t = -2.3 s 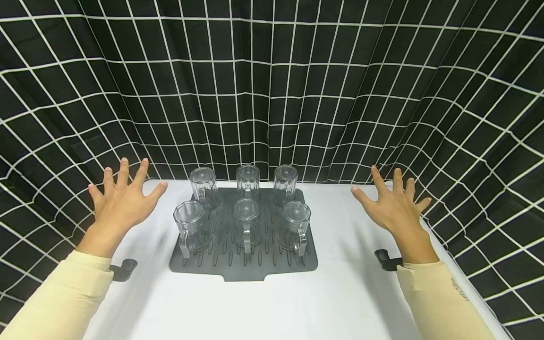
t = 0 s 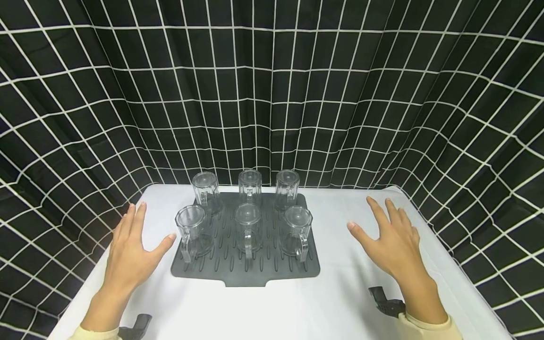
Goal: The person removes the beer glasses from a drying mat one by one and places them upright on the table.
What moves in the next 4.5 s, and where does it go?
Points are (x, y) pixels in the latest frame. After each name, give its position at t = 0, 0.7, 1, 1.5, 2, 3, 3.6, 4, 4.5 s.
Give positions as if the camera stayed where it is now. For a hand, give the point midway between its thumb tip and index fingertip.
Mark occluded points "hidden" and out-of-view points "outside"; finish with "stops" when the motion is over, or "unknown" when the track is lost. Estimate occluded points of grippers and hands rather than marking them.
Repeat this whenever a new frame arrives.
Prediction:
left hand: (162, 219) (175, 243) (181, 249) (188, 255) stops
right hand: (366, 210) (357, 218) (353, 220) (343, 226) (332, 232) (316, 236) (308, 241) stops

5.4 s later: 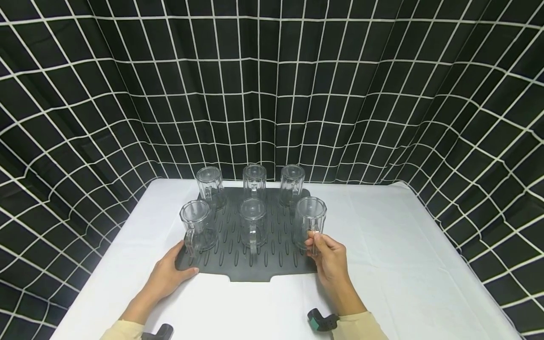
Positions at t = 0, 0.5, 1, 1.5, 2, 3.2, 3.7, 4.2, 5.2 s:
clear glass beer mug: (309, 224) (316, 217) (320, 216) (324, 216) (323, 218) (309, 225) (303, 231) (298, 231) (290, 220)
right hand: (316, 234) (323, 233) (319, 239) (319, 244) (317, 248) (306, 264) (301, 273) (298, 274) (326, 242)

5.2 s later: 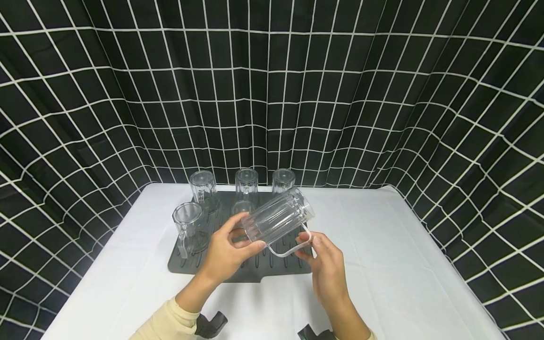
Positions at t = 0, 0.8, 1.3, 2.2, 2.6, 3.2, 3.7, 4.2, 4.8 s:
clear glass beer mug: (277, 218) (275, 220) (275, 221) (307, 209) (320, 205) (332, 202) (335, 199) (339, 194) (334, 192)
left hand: (261, 228) (267, 236) (264, 237) (183, 238) (160, 238) (178, 250) (184, 256) stops
right hand: (312, 239) (303, 238) (293, 248) (318, 235) (330, 229) (340, 225) (344, 220) (347, 210) (343, 204)

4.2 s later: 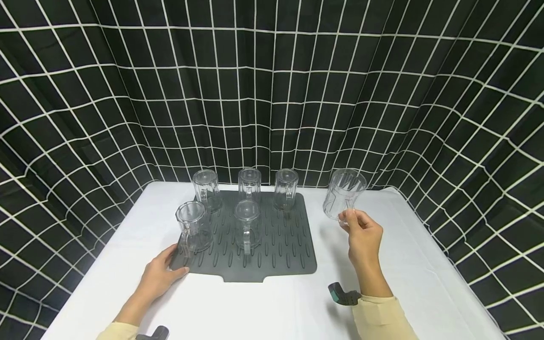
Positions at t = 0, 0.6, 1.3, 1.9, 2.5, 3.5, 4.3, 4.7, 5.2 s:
clear glass beer mug: (343, 195) (338, 193) (334, 199) stops
right hand: (351, 211) (347, 205) (342, 206) (342, 208) (342, 210) (358, 205) (315, 216) (290, 222) (271, 228)

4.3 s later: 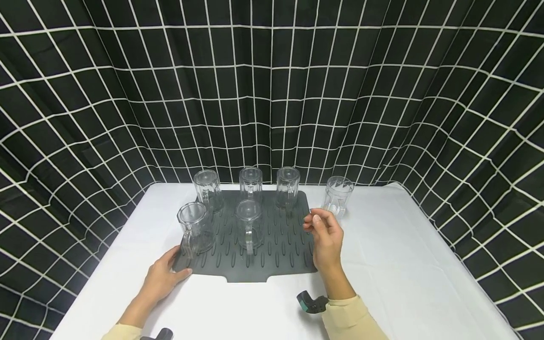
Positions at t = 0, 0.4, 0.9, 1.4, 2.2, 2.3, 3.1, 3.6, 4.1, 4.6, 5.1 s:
clear glass beer mug: (249, 224) (249, 224) (249, 224) (249, 224) (249, 224) (249, 224) (261, 220) (277, 214) (286, 210) (288, 211) (288, 215)
right hand: (316, 214) (292, 221) (273, 227) (259, 232) (251, 233) (250, 233) (264, 232) (283, 227) (290, 228) (283, 239) (283, 242)

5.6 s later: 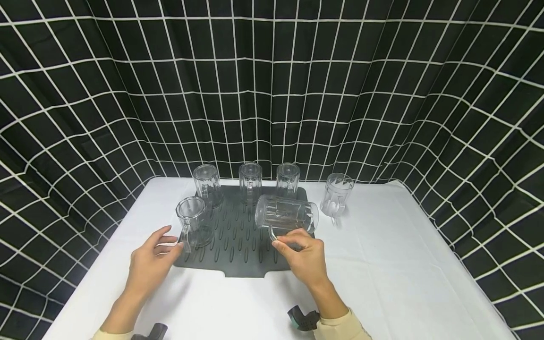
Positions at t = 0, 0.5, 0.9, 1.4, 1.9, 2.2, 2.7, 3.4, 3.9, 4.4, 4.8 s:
clear glass beer mug: (286, 214) (282, 219) (278, 222) (277, 226) (274, 228) (269, 220) (270, 217) (268, 216) (267, 217) (268, 218) (272, 217)
left hand: (181, 235) (223, 222) (245, 215) (260, 219) (259, 222) (252, 218) (252, 218) (258, 228) stops
right hand: (281, 244) (278, 251) (275, 255) (272, 260) (272, 259) (291, 240) (293, 238) (293, 230) (286, 235) (278, 244) (280, 244)

